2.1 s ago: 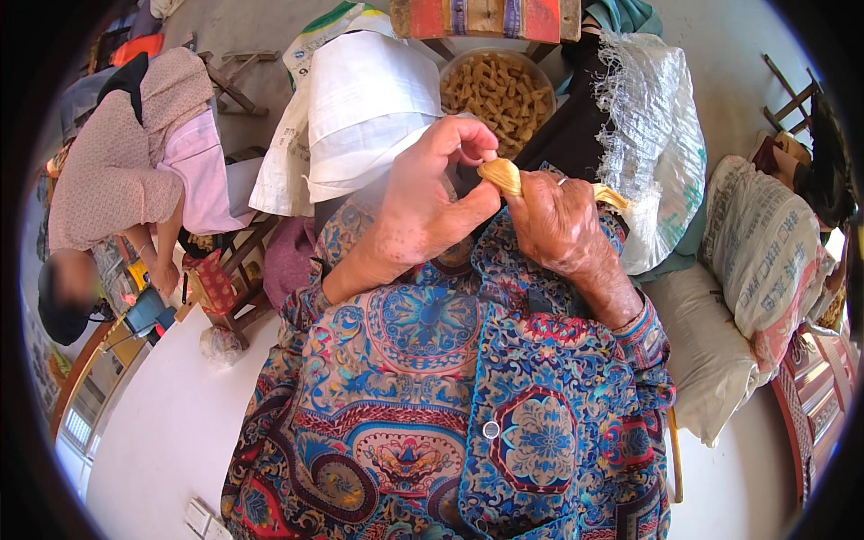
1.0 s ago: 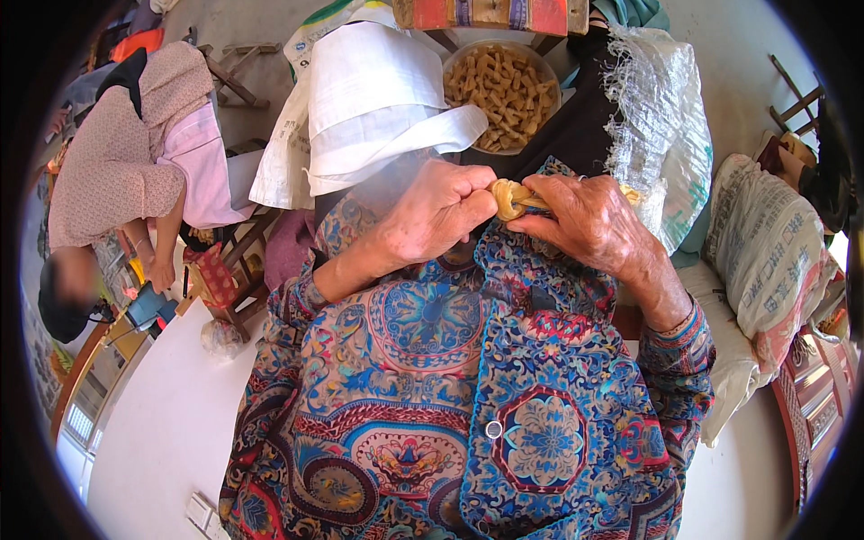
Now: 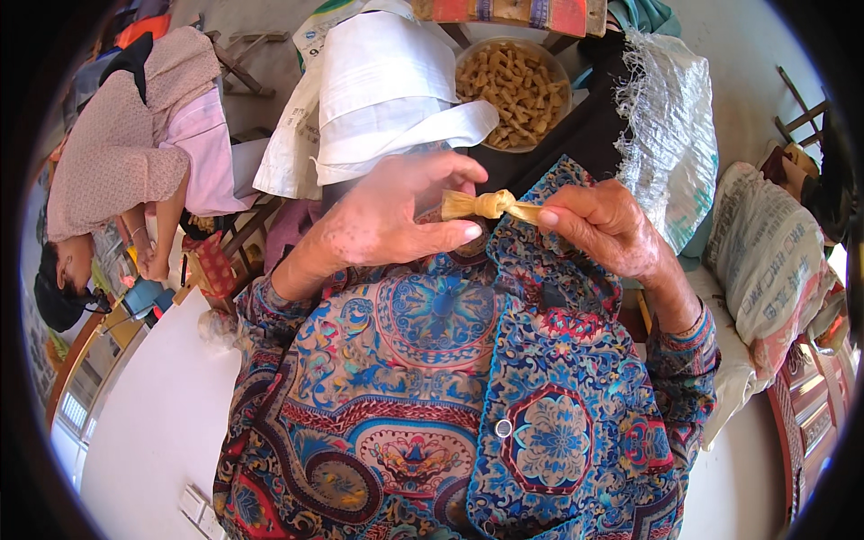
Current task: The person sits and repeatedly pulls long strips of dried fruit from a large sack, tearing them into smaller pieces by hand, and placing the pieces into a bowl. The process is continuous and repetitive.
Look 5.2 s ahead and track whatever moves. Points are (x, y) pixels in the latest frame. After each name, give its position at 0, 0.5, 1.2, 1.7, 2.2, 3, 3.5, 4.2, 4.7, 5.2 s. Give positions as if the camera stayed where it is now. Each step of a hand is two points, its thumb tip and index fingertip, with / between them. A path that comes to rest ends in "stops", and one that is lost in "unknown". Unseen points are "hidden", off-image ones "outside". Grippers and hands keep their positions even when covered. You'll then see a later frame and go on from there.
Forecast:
long pale yellow dried strip: (510, 207) (524, 245) (516, 11) (644, 94) (656, 127) (662, 120) (661, 133) (569, 145) (635, 197) (617, 193)
left hand: (466, 225)/(482, 180) (500, 252)/(496, 241) outside/(473, 4) outside (476, 19)/(472, 29) (534, 76)/(537, 87) (540, 129)/(542, 115) (552, 119)/(563, 122) (439, 131)/(453, 121) (484, 183)/(510, 145)
right hand: (544, 219)/(549, 224) (546, 251)/(548, 245) (554, 27)/(563, 40) outside/(573, 6) (613, 34)/(615, 58) (667, 133)/(653, 142) (668, 144)/(653, 153) (587, 165)/(592, 173) (518, 176)/(534, 179) (491, 186)/(505, 179)

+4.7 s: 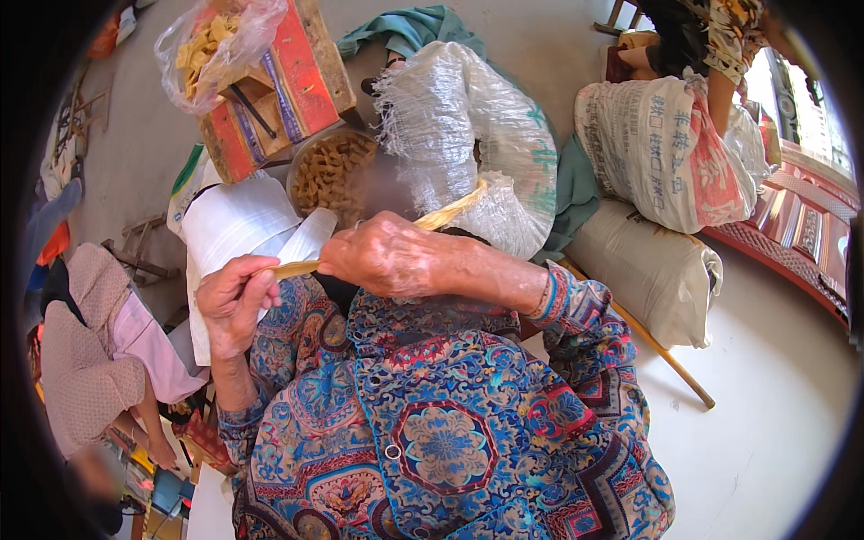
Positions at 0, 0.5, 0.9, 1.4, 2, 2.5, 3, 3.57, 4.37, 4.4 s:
long pale yellow dried strip: (439, 216) (431, 220) (433, 218) (418, 223) (427, 231) (418, 231) (425, 228) (427, 229) (330, 264) (331, 263)
left hand: (267, 274)/(273, 261) (325, 285)/(319, 250) (243, 312)/(243, 319) (254, 266)/(258, 237) (316, 259)/(319, 243) (283, 250)/(281, 233) (295, 251)/(300, 231) (296, 249)/(289, 230) (315, 287)/(322, 240) (318, 283)/(319, 236)
right hand: (334, 270)/(349, 263) (329, 285)/(339, 271) (315, 296)/(334, 280) (282, 262)/(301, 253) (320, 252)/(330, 254) (316, 260)/(325, 252) (320, 266)/(332, 258) (319, 267)/(332, 260) (346, 275)/(344, 267) (349, 273)/(346, 264)

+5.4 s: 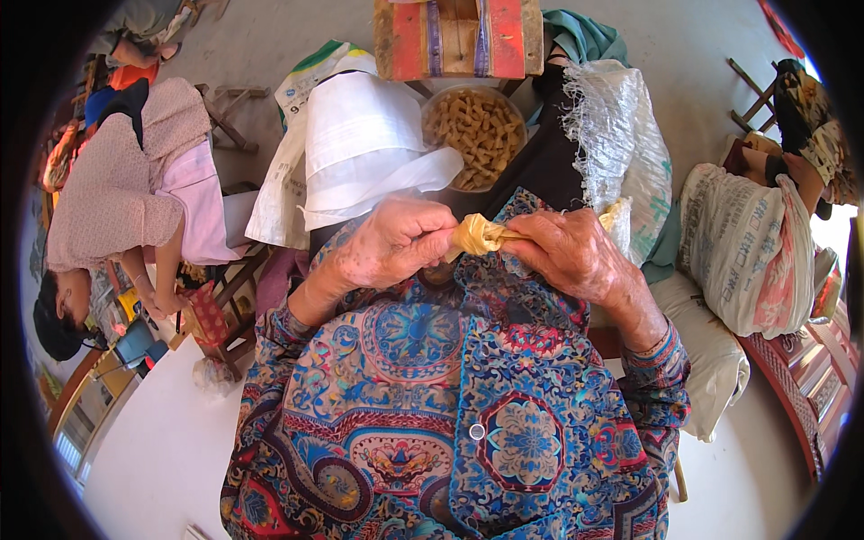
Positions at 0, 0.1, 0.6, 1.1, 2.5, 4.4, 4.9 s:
long pale yellow dried strip: (483, 235) (482, 237) (483, 205) (514, 229) (466, 145) (504, 216) (472, 242)
left hand: (456, 238)/(439, 246) (450, 243)/(436, 249) (465, 238)/(488, 176) (501, 240)/(503, 221) (422, 138)/(418, 139) (459, 173)/(470, 147) (445, 236)/(451, 227)
right hand: (509, 251)/(522, 228) (514, 250)/(522, 235) (514, 226)/(518, 222) (524, 234)/(529, 232) (507, 159)/(514, 158) (522, 233)/(529, 231) (494, 254)/(507, 249)

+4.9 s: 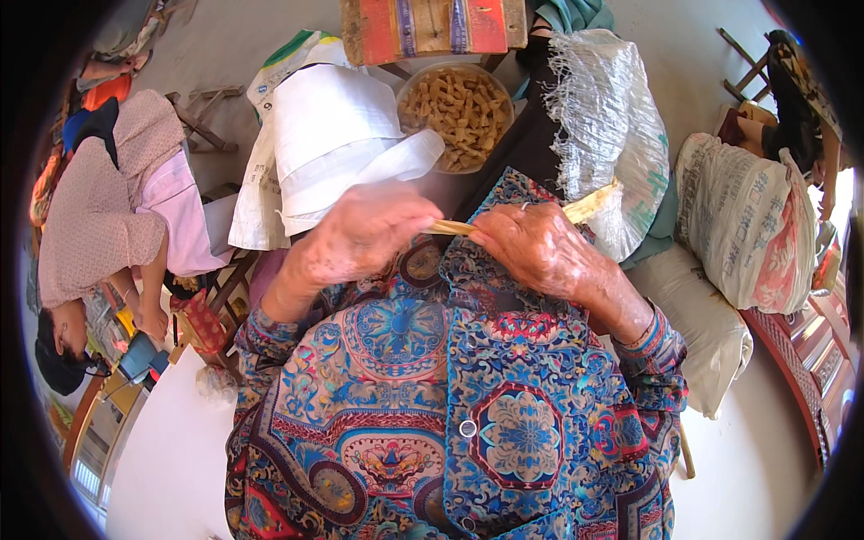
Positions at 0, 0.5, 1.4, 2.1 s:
long pale yellow dried strip: (456, 228) (561, 206) (428, 147) (447, 145)
left hand: (427, 224)/(433, 214) (418, 242)/(414, 227) (425, 175)/(453, 140) (405, 186)/(403, 164)
right hand: (481, 238)/(495, 233) (446, 239)/(458, 228) (438, 182)/(449, 180) (447, 169)/(439, 167)

